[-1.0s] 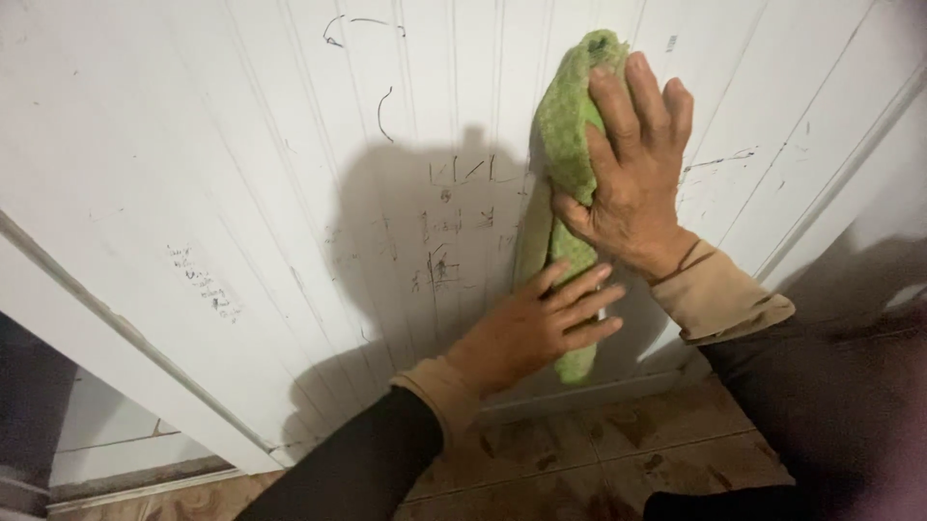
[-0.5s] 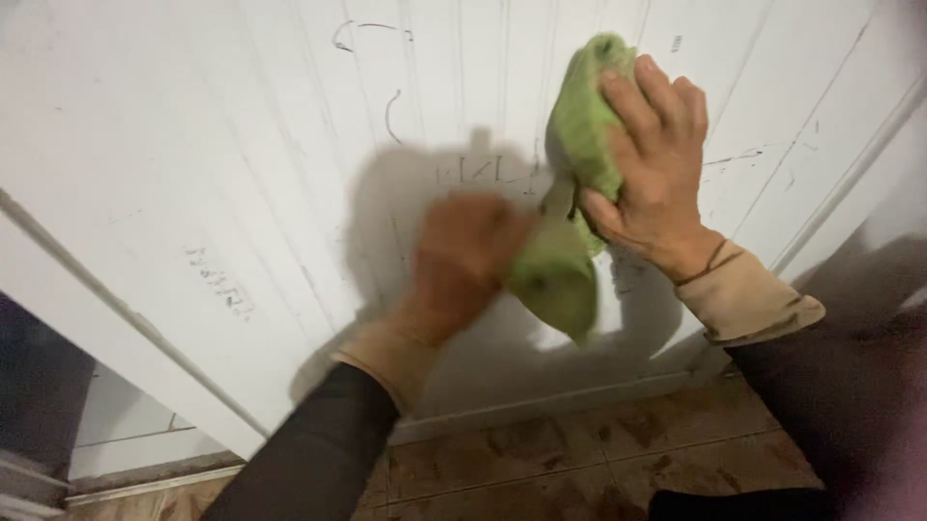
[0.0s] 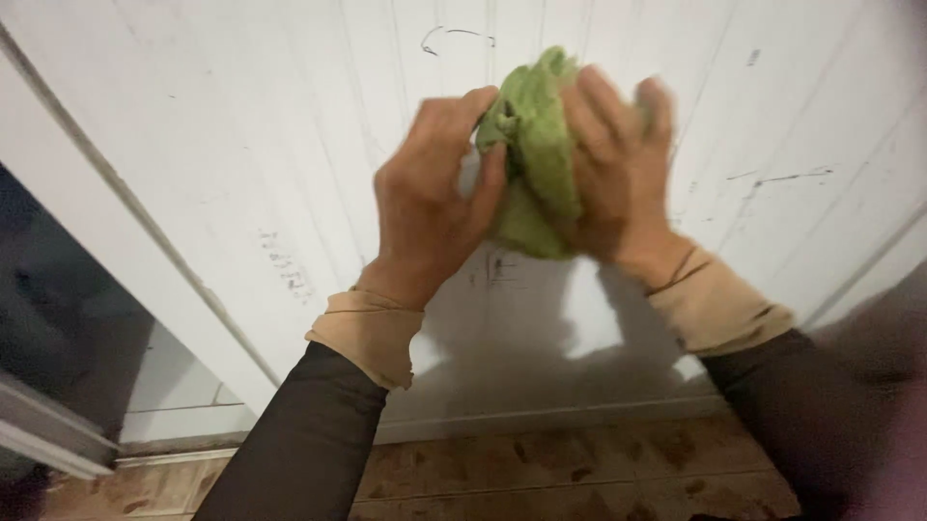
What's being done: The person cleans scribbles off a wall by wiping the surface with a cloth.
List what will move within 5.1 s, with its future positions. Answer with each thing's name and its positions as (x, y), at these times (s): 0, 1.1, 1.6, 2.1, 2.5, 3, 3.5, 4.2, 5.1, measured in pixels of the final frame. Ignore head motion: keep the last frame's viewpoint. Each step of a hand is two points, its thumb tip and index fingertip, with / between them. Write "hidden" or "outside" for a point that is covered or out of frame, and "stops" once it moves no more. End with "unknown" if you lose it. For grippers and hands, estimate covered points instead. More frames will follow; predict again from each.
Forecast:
green cleaning cloth: (533, 152) (226, 71) (209, 48) (322, 55) (332, 74) (374, 75) (188, 103) (438, 108) (394, 96)
left hand: (494, 144)/(484, 96) (372, 115)/(291, 40) (352, 102)/(256, 27) (399, 114)/(359, 28) (413, 149)/(371, 70) (446, 144)/(411, 74) (306, 83)/(201, 25) (515, 235)/(487, 117) (461, 194)/(427, 111)
right hand: (533, 182)/(551, 104) (576, 123)/(567, 84) (573, 133)/(565, 78) (583, 128)/(573, 76) (578, 124)/(570, 71) (570, 132)/(562, 71) (566, 136)/(554, 78) (486, 208)/(486, 160) (610, 105)/(623, 29)

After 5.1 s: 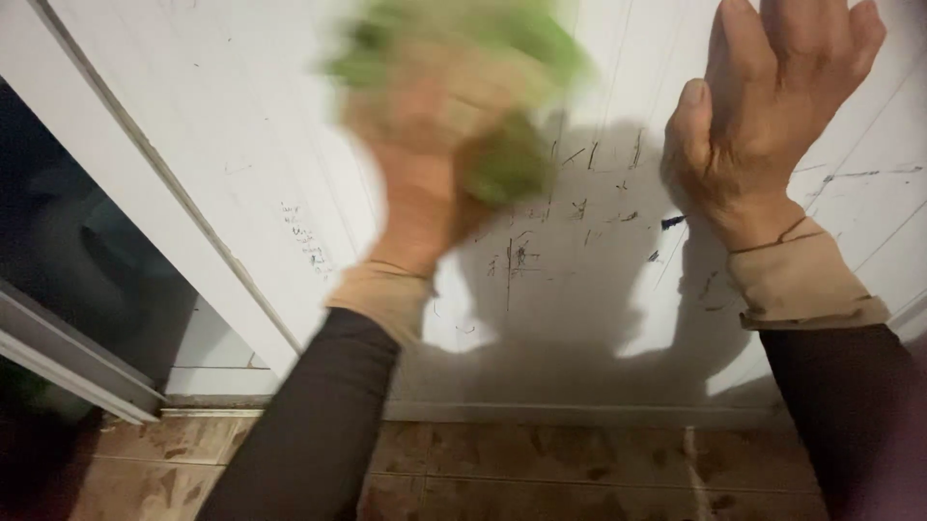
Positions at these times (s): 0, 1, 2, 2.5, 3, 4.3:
green cleaning cloth: (463, 72) (327, 114) (422, 330) (377, 229) (350, 249) (320, 294)
left hand: (519, 178)/(496, 89) (436, 137)/(331, 99) (468, 300)/(388, 308) (449, 232)/(386, 208) (430, 232)/(329, 230) (361, 256)/(285, 272)
right hand: (696, 92)/(724, 8) (707, 84)/outside (697, 94)/(706, 23) (683, 117)/(684, 68) (662, 101)/(660, 59) (675, 110)/(674, 88)

